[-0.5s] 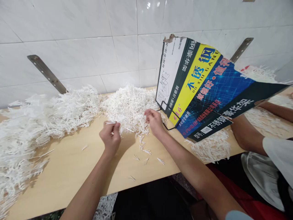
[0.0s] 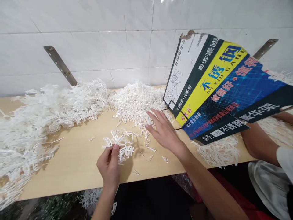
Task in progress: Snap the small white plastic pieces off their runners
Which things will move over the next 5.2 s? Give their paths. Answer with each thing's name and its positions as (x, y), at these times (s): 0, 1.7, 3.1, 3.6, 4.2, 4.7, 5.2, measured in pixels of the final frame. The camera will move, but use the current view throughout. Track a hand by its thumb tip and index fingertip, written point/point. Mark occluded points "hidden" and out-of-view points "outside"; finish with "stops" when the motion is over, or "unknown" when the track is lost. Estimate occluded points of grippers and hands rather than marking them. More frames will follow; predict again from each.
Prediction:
white branched plastic runner: (120, 144) hidden (139, 179) (143, 172) (141, 172) (142, 172) (143, 176)
right hand: (146, 127)/(145, 113) (109, 148)/(103, 137) (169, 175)/(163, 162) (166, 153)/(157, 153) (151, 133)/(151, 139) (147, 140)/(145, 143) (144, 162)/(136, 156)

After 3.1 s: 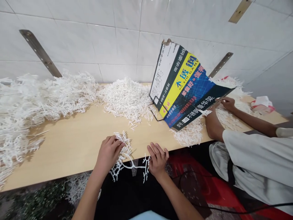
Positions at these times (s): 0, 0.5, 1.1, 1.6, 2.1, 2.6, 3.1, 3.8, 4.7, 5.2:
white branched plastic runner: (127, 159) (130, 154) (129, 154) (129, 154) (130, 156) (131, 155) (130, 156) (129, 155) (129, 157) (130, 154)
left hand: (123, 142)/(122, 145) (124, 138)/(125, 141) (121, 144)/(125, 144) (122, 140)/(123, 142) (121, 141)/(123, 142) (123, 141)/(123, 145) (127, 140)/(124, 147) (126, 144)/(123, 151) (125, 142)/(123, 151) (124, 139)/(117, 149)
right hand: (151, 155)/(147, 145) (149, 137)/(143, 138) (138, 122)/(138, 128) (134, 127)/(133, 130) (132, 146)/(125, 141) (132, 141)/(126, 137) (131, 139)/(124, 133) (133, 127)/(134, 134) (129, 145)/(126, 145) (139, 123)/(135, 121)

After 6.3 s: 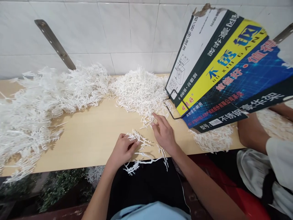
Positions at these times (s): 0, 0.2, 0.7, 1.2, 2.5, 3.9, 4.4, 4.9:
white branched plastic runner: (142, 155) (144, 153) (146, 155) (146, 155) (148, 158) (146, 161) (141, 161) (141, 159)
left hand: (139, 142)/(134, 150) (139, 142)/(139, 145) (139, 144)/(143, 145) (138, 143)/(140, 145) (142, 137)/(139, 145) (142, 139)/(141, 147) (139, 139)/(138, 147) (137, 137)/(136, 145)
right hand: (153, 124)/(152, 115) (154, 127)/(149, 122) (144, 133)/(140, 133) (143, 137)/(144, 134) (143, 138)/(143, 130) (134, 132)/(146, 143) (136, 129)/(143, 142) (141, 121)/(146, 136)

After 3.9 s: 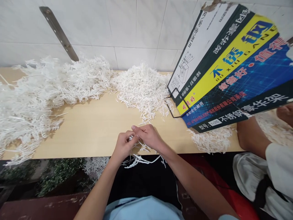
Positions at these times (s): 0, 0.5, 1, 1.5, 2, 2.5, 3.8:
white branched plastic runner: (142, 156) (137, 155) (137, 153) (134, 156) (135, 157) (139, 152) (145, 153)
left hand: (140, 134)/(138, 142) (137, 134)/(135, 141) (135, 132)/(134, 139) (134, 133)/(131, 142) (134, 135)/(130, 144) (136, 131)/(134, 139) (144, 136)/(139, 128)
right hand: (133, 126)/(143, 138) (134, 124)/(141, 137) (140, 116)/(144, 131) (131, 122)/(136, 135) (131, 123)/(138, 135) (137, 103)/(141, 109) (151, 130)/(151, 135)

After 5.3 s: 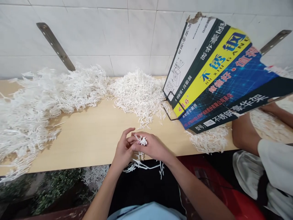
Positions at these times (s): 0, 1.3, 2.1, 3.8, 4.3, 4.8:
left hand: (139, 141)/(135, 130) (141, 139)/(144, 145) (137, 137)/(138, 143) unknown
right hand: (132, 145)/(131, 138) (140, 132)/(137, 132) (163, 117)/(155, 125) (155, 98)/(148, 92) (159, 124)/(159, 129) (151, 129)/(146, 124)

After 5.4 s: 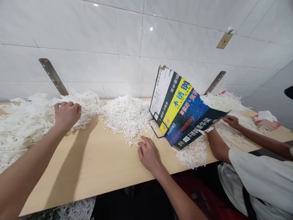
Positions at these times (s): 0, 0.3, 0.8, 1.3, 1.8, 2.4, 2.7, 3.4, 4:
white branched plastic runner: (73, 110) (72, 96) (114, 144) (120, 157) (132, 163) (124, 167) (125, 166) (126, 165) (120, 172)
left hand: (78, 106)/(77, 109) (71, 86)/(69, 85) (126, 158)/(127, 157) (106, 139)/(109, 128) (109, 139)/(111, 140) (102, 137)/(106, 135) (98, 137)/(101, 133) (108, 131)/(114, 131) (120, 157)/(122, 157)
right hand: (141, 147)/(137, 145) (141, 146)/(138, 142) (120, 141)/(121, 140) (127, 157)/(122, 156) (145, 159)/(146, 155) (135, 164)/(131, 160) (136, 164)/(132, 162) (134, 160)/(136, 149) (132, 157)/(130, 150)

